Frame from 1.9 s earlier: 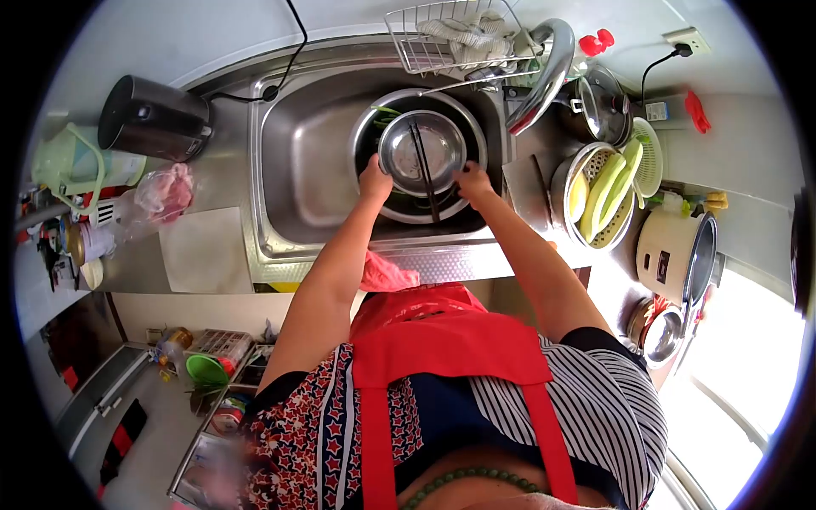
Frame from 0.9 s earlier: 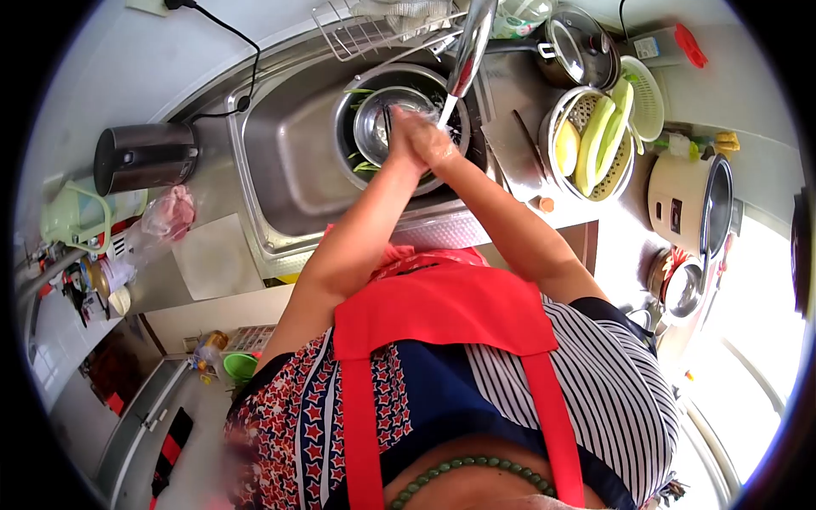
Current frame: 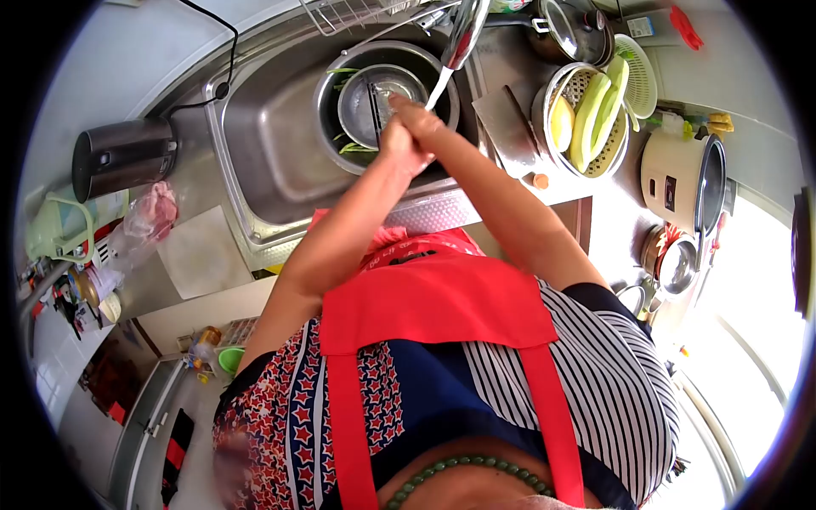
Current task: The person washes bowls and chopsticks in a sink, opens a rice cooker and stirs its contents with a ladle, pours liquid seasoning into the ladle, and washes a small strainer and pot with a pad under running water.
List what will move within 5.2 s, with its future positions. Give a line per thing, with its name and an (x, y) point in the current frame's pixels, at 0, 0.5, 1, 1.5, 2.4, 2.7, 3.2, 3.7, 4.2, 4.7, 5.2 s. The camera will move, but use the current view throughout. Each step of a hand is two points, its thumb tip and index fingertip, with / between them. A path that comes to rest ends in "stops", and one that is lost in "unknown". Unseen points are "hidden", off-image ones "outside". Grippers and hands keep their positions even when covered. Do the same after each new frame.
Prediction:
small steel bowl: (381, 106) (381, 106) (384, 106) (382, 106) (381, 112) (351, 116) (308, 128) (330, 124) (384, 120) (428, 111) (411, 124)
pair of black chopsticks: (376, 115) (376, 115) (376, 115) (376, 115) (375, 126) (355, 138) (325, 157) (268, 185) (340, 175) (480, 155) (444, 168)
large steel basin of green beans: (386, 108) (386, 108) (386, 108) (386, 108) (386, 108) (392, 110) (317, 134) (306, 131) stops
left hand: (415, 100)/(428, 112) (433, 97)/(442, 94) (352, 114)/(331, 105) (338, 128)/(328, 114) (351, 143)/(345, 139) (318, 153)/(313, 147) (281, 170)/(275, 164) (310, 161)/(298, 146) (343, 147)/(338, 143) (380, 134)/(382, 131) (377, 156)/(372, 136)
right hand: (380, 110)/(381, 108) (448, 65)/(443, 67) (445, 29)/(432, 30) (444, 29)/(424, 30) (460, 23)/(438, 28) (420, 73)/(431, 65) (377, 122)/(380, 117) (398, 99)/(385, 121) (428, 138)/(431, 114) (452, 140)/(466, 121) (492, 142)/(511, 123)

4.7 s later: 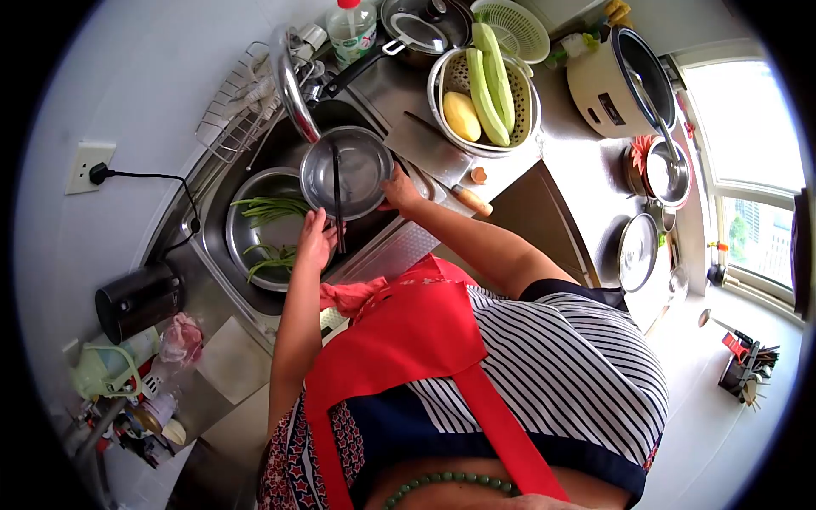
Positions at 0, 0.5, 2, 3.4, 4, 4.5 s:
small steel bowl: (347, 172) (339, 189) (201, 292) (259, 254) (309, 218) (361, 177)
pair of black chopsticks: (338, 199) (333, 218) (219, 320) (270, 279) (304, 250) (357, 218)
large steel basin of green beans: (277, 229) (277, 229) (313, 188) (282, 225) stops
colander with gourds and potato: (483, 101) (483, 101) (483, 101) (483, 101) (483, 101) (526, 110)
left hand: (321, 210)/(324, 205) (328, 228)/(318, 213) (215, 323)/(208, 315) (263, 288)/(257, 281) (296, 256)/(293, 244) (349, 223)/(345, 210)
right hand: (381, 183)/(388, 161) (404, 169)/(417, 143) (368, 188)/(379, 182) (332, 211)/(334, 201) (456, 166)/(457, 158) (511, 144)/(505, 146)

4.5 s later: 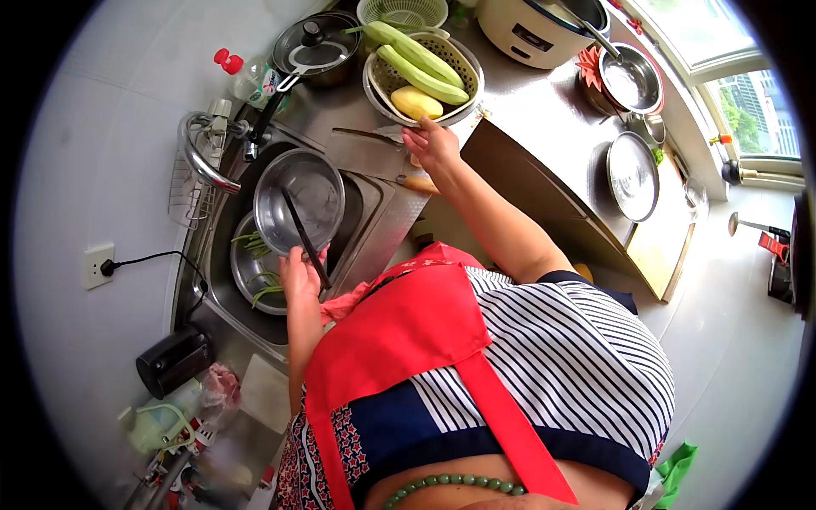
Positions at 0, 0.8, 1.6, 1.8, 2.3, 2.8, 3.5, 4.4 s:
small steel bowl: (300, 203) (325, 171) (286, 231) (279, 232) (277, 228) (260, 245) (261, 271) (321, 213)
pair of black chopsticks: (305, 238) (328, 206) (298, 259) (293, 261) (288, 252) (275, 269) (274, 293) (327, 233)
colander with gourds and potato: (423, 79) (510, 86) (500, 83) stops
lidded saucepan with black handle: (318, 50) (318, 50) (320, 48) (338, 51) stops
small grey scouring pad: hidden hidden hidden hidden hidden hidden (157, 190) (331, 225)
left hand: (301, 245)/(298, 235) (324, 214)/(316, 205) (297, 272)/(285, 264) (291, 272)/(280, 264) (286, 263)/(277, 256) (271, 280)/(258, 271) (269, 304)/(259, 291) (323, 247)/(310, 237)
right hand: (424, 117)/(423, 121) (499, 123)/(491, 124) (347, 59)/(349, 60) (368, 58)/(370, 61) (241, 132)/(227, 133) (187, 211)/(193, 199) (141, 184)/(143, 175) (338, 230)/(324, 219)

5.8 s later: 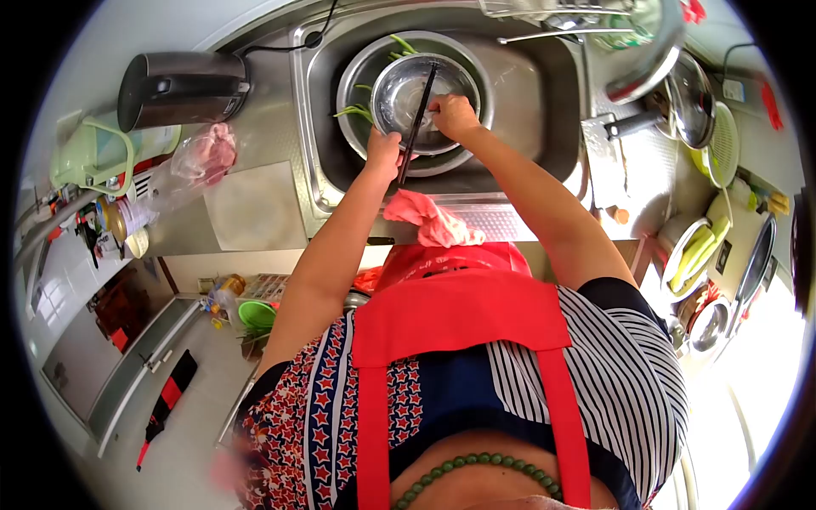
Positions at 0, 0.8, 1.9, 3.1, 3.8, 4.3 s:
small steel bowl: (425, 103) (399, 104) (402, 113) (523, 132) (516, 113) (513, 101)
pair of black chopsticks: (417, 124) (391, 127) (348, 135) (467, 90) (459, 79) (474, 80)
small grey scouring pad: (432, 119) (392, 122) (410, 104) hidden hidden (536, 121)
left hand: (400, 136)/(395, 119) (394, 147)/(393, 147) (363, 153)/(364, 160) (479, 143)/(483, 130) (487, 135)/(489, 116) (483, 122)/(488, 111)
right hand: (438, 112)/(433, 107) (398, 118)/(401, 114) (412, 104)/(414, 93) (529, 140)/(525, 132) (539, 129)/(545, 120) (541, 116)/(550, 110)

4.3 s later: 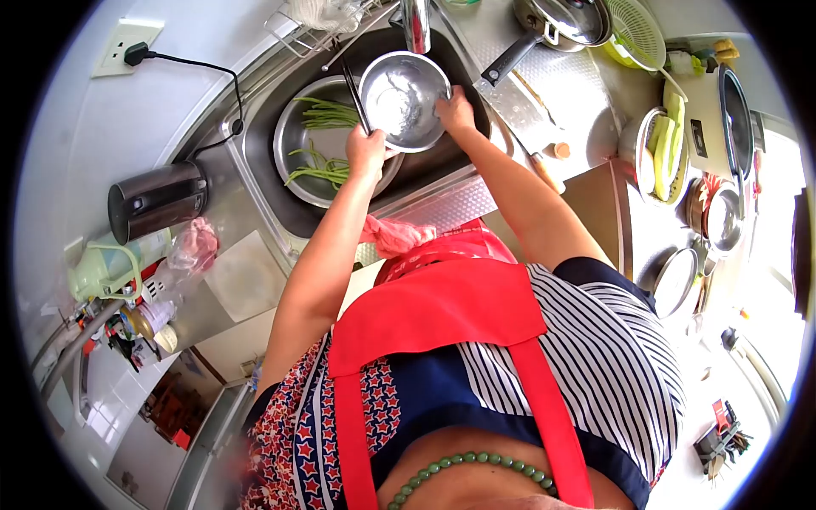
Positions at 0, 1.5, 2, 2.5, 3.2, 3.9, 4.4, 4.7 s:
small steel bowl: (404, 101) (405, 110) (396, 114) (391, 127) (424, 124) (417, 118) (422, 113) (438, 126)
pair of black chopsticks: (357, 102) (350, 106) (337, 116) (321, 118) (351, 112) (348, 118) (423, 125) (441, 167)
small grey scouring pad: (439, 107) (435, 99) (425, 117) (430, 128) (406, 103) (402, 96) (421, 142) (420, 136)
left hand: (381, 132)/(382, 120) (384, 139)/(384, 129) (383, 144)/(381, 134) (360, 143)/(358, 139) (394, 153)/(390, 137) (398, 152)/(393, 133) (391, 145)/(387, 145) (388, 145)/(382, 151)
right hand: (439, 100)/(447, 91) (432, 95)/(442, 80) (422, 113)/(435, 102) (431, 120)/(440, 113) (405, 104)/(407, 92) (397, 90)/(408, 87) (424, 148)/(421, 146) (431, 144)/(426, 127)

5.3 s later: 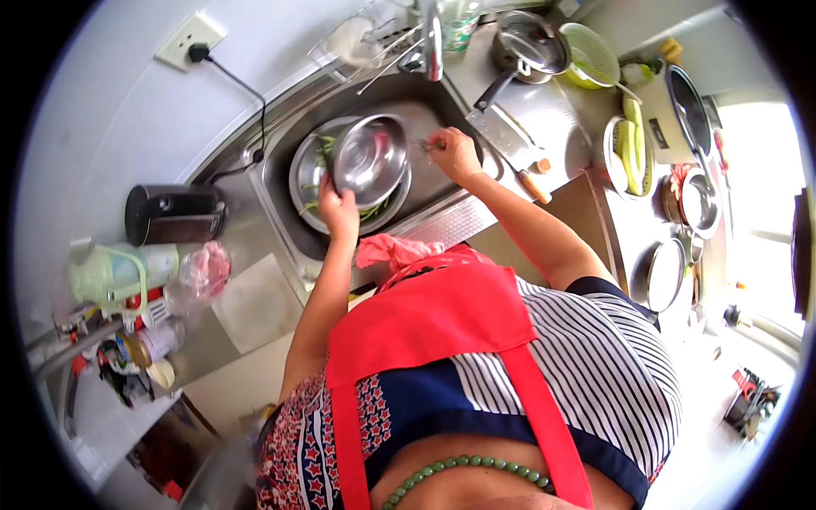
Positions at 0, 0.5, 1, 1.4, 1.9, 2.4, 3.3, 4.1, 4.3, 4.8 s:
small steel bowl: (370, 159) (394, 180) (535, 152) (553, 124) (554, 118) (577, 122) stops
pair of black chopsticks: (331, 166) (324, 185) (477, 124) (514, 104) (542, 115) (573, 141) stops
small grey scouring pad: (425, 145) (378, 51) hidden hidden hidden hidden hidden hidden hidden hidden
round steel rice cooker lid: (664, 273) (664, 273) (664, 273) (664, 273) (664, 273) (665, 276) (654, 251) (729, 198) (735, 160) (707, 121)
steel ladle: hidden hidden hidden (721, 180) (721, 180) (721, 180) (721, 165) (731, 159) (738, 156) (742, 171)
left hand: (344, 190)/(339, 181) (369, 207)/(367, 200) (512, 166)/(510, 160) (543, 133)/(535, 130) (542, 141)/(532, 124) (652, 214)/(654, 206) (718, 172)/(713, 185) (712, 161)/(706, 168) (721, 153)/(719, 166) (716, 172)/(714, 180)
right hand: (432, 150)/(431, 145) (381, 97)/(381, 61) (612, 225)/(612, 218) (633, 236)/(631, 231) (646, 260)/(641, 258) (649, 290)/(645, 287) (644, 286)/(643, 284) (730, 244)/(729, 241) (746, 201)/(742, 197) (736, 144)/(736, 141)

